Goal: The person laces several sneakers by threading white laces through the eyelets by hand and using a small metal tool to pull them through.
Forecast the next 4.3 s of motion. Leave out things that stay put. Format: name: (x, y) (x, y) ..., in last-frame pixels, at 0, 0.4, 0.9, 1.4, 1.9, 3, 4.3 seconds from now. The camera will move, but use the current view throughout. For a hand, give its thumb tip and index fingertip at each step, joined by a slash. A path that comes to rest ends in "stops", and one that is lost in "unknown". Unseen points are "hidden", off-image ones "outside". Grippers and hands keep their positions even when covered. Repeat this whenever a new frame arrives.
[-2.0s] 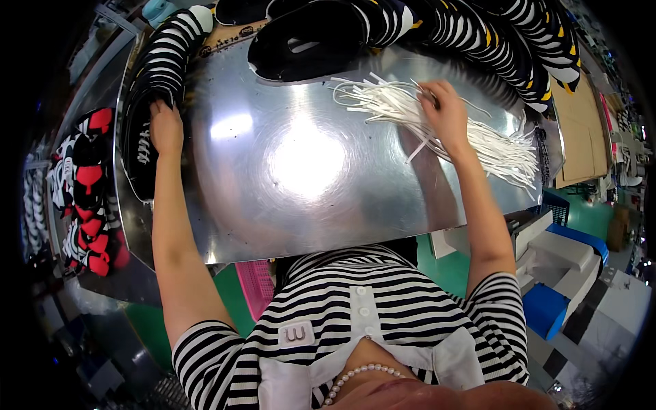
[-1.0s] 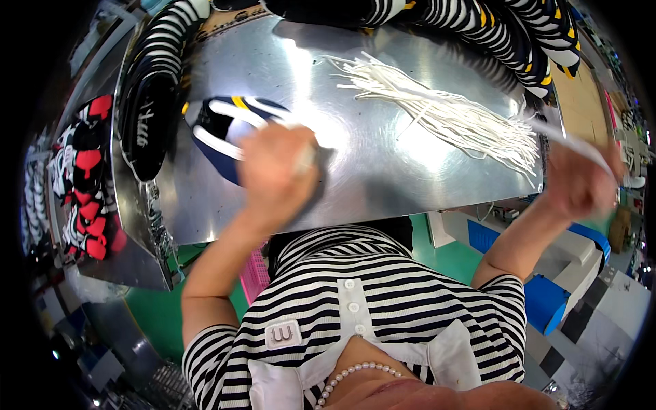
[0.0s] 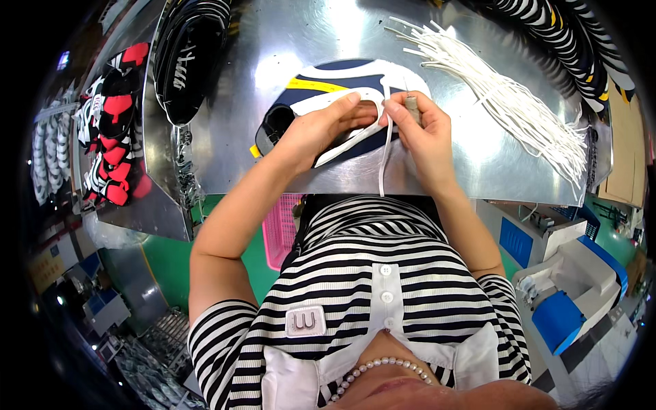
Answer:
navy, white and yellow sneaker upper: (343, 106) (344, 111) (341, 111) (323, 114) (356, 100) (362, 109) (358, 115)
white shoelace: (387, 138) (388, 149) (383, 142) (363, 146) (388, 131) (405, 111) (407, 118)
small metal lacing hook tool: (412, 106) (405, 120) (396, 126) (429, 96) (458, 72) (418, 77) hidden
left hand: (358, 93)/(373, 107) (373, 113)/(381, 113) (369, 114)/(374, 110) (341, 115)/(352, 114) (354, 144)/(354, 122) (380, 118)/(374, 104) (383, 113)/(372, 114)
right hand: (388, 106)/(383, 105) (383, 122)/(383, 124) (393, 128)/(397, 122) (408, 120)/(418, 106) (435, 73)/(440, 74) (391, 81)/(407, 90) (414, 93)/(416, 89)

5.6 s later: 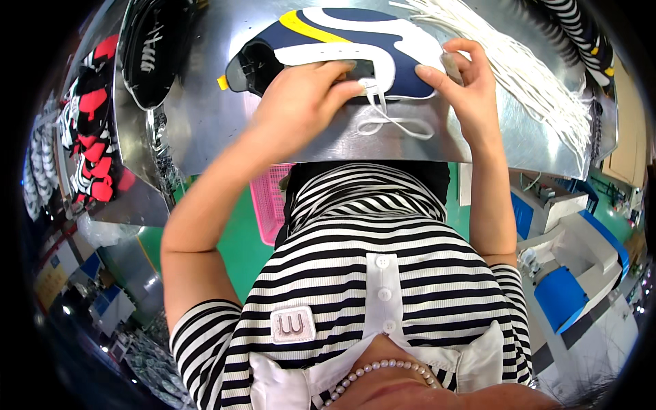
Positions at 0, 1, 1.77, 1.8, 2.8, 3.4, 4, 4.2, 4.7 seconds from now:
navy, white and yellow sneaker upper: (338, 56) (357, 59) (374, 71) (379, 70) (358, 74) (353, 78) (360, 76) (359, 74) (360, 84)
white shoelace: (383, 115) (381, 98) (420, 97) (423, 96) (391, 97) (387, 105) (395, 103) (392, 101) (387, 112)
small metal lacing hook tool: (450, 65) (462, 66) (468, 76) (450, 79) (411, 73) (400, 78) (426, 93) (423, 89) (411, 99)
left hand: (358, 86)/(351, 74) (290, 51)/(289, 41) (391, 61)/(395, 51) (402, 63)/(406, 54) (386, 71)/(377, 70) (385, 82)/(379, 75) (386, 79)/(378, 70) (377, 80)/(376, 79) (367, 88)/(370, 107)
right hand: (417, 74)/(440, 48) (428, 61)/(447, 48) (437, 70)/(437, 61) (421, 73)/(420, 64) (391, 79)/(404, 60) (387, 82)/(398, 58) (410, 88)/(416, 82) (407, 87)/(412, 85) (398, 98)/(404, 94)

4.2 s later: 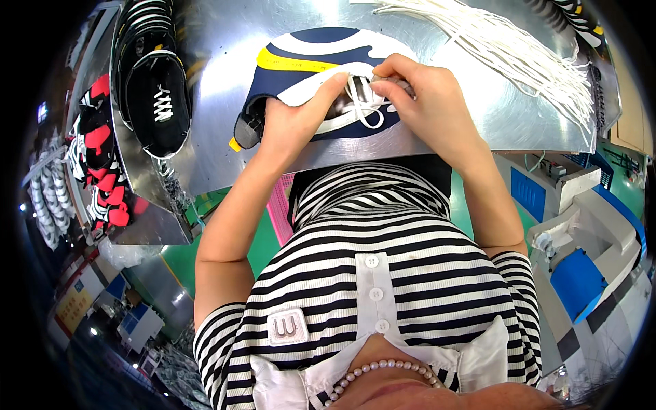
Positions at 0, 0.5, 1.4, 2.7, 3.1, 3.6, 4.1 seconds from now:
navy, white and yellow sneaker upper: (326, 80) (327, 90) (331, 103) (333, 95) (328, 100) (326, 110) (320, 119)
white shoelace: (363, 100) (359, 112) (363, 109) (358, 97) (360, 103) (356, 126) (348, 124)
small metal lacing hook tool: (392, 82) (383, 94) (358, 48) (368, 122) (405, 115) (363, 100) (352, 83)
left hand: (343, 82)/(344, 82) (333, 92)/(343, 110) (316, 132)/(329, 124) (350, 128)/(337, 112) (346, 131)/(330, 116) (350, 146)/(336, 134) (328, 110)/(298, 85)
right hand: (375, 83)/(381, 80) (367, 96)/(375, 90) (355, 54)/(362, 50) (367, 125)/(376, 119) (393, 123)/(398, 115) (355, 110)/(346, 95) (329, 95)/(328, 91)

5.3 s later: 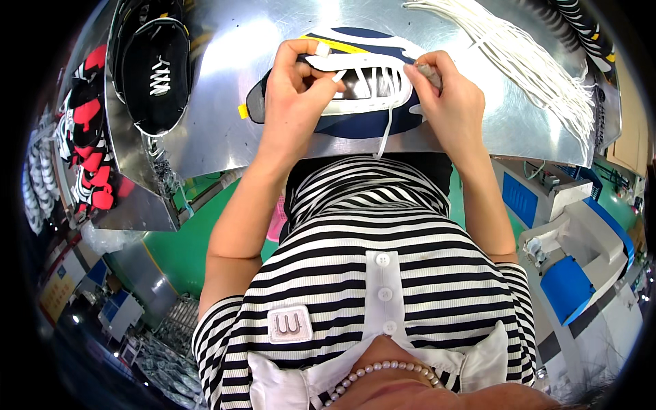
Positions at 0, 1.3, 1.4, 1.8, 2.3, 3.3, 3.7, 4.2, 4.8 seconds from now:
navy, white and yellow sneaker upper: (346, 84) (349, 67) (348, 67) (347, 67) (351, 66) (343, 83) (343, 92) (339, 92) (336, 90)
white shoelace: (375, 86) (389, 71) (388, 70) (393, 71) (395, 79) (378, 112) (373, 98) stops
small metal lacing hook tool: (427, 74) (426, 73) (423, 76) (426, 86) (414, 108) (386, 84) (415, 63) (380, 52) (387, 80)
left hand: (330, 76)/(322, 49) (368, 94)/(364, 74) (374, 97)/(367, 75) (380, 92)/(367, 76) (379, 90)/(366, 76) (366, 118)/(364, 111) (363, 113)/(349, 69) (362, 82)/(340, 55) (356, 85)/(341, 56)
right hand: (408, 69)/(422, 65) (397, 74)/(397, 65) (395, 76)/(397, 62) (407, 85)/(415, 66) (406, 108)/(414, 100) (372, 91)/(368, 82) (389, 74)/(384, 63) (360, 65)/(360, 57) (386, 90)/(389, 80)

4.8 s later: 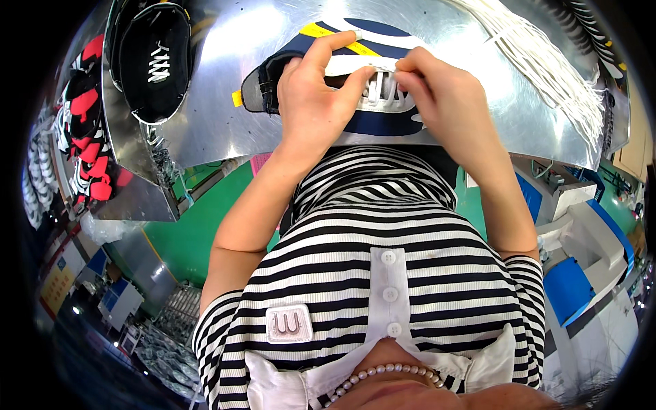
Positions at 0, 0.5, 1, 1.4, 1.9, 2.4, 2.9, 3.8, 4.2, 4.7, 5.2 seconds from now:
navy, white and yellow sneaker upper: (346, 78) (352, 81) (353, 72) (353, 68) (357, 65) (348, 68) (348, 62) (359, 61) (362, 64) (365, 65) (362, 88)
white shoelace: (380, 87) (386, 86) (379, 78) (379, 72) (385, 64) (370, 65) (371, 56) (384, 59) (389, 60) (389, 63) (401, 91)
small metal lacing hook tool: (402, 70) (437, 62) (401, 86) (393, 85) (449, 119) (404, 78) (397, 98) (385, 95) (402, 110) (388, 92) (422, 43)
left hand: (368, 73)/(353, 43) (358, 71)/(347, 34) (367, 78)/(359, 40) (364, 63)/(362, 37) (347, 89)/(329, 48) (358, 96)/(342, 77) (357, 89)/(343, 68) (361, 107)/(358, 78) (362, 99)/(356, 79) (366, 114)/(383, 91) (363, 136)/(354, 121)
right hand: (401, 80)/(403, 70) (415, 66)/(416, 49) (393, 92)/(377, 69) (388, 85)/(373, 68) (414, 112)/(410, 104) (371, 72)/(374, 70) (391, 105)/(402, 98) (382, 100)/(390, 95) (402, 117)/(402, 106) (380, 90)/(389, 91) (415, 48)/(419, 35)

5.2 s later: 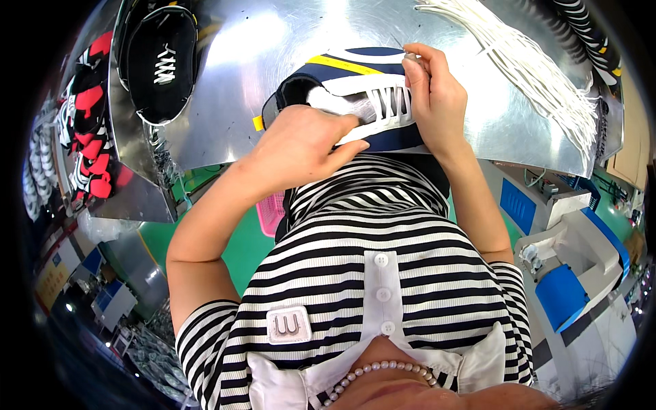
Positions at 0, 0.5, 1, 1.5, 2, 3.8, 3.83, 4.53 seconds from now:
navy, white and yellow sneaker upper: (354, 100) (332, 118) (142, 123) (160, 42) (150, 16) stops
white shoelace: (390, 102) (366, 108) (138, 128) (156, 41) (145, 16) stops
small metal lacing hook tool: (412, 56) (398, 55) (368, 68) (367, 86) (433, 34) (401, 33) (400, 35) (417, 72)
navy, white and yellow sneaker upper: hidden hidden outside outside outside (324, 68) (320, 72) (336, 54)
white shoelace: hidden hidden hidden hidden hidden (373, 90) (367, 89) (399, 101)
left hand: (356, 146)/(348, 132) (304, 148)/(305, 132) (199, 51)/(160, 66) outside outside (312, 96)/(295, 88) (318, 79)/(309, 80) (368, 55)/(385, 62)
right hand: (405, 61)/(409, 49) (397, 61)/(392, 50) (376, 66)/(364, 63) (371, 91)/(362, 87) (426, 38)/(426, 28) (385, 30)/(380, 31) (381, 31)/(377, 32) (393, 71)/(390, 79)

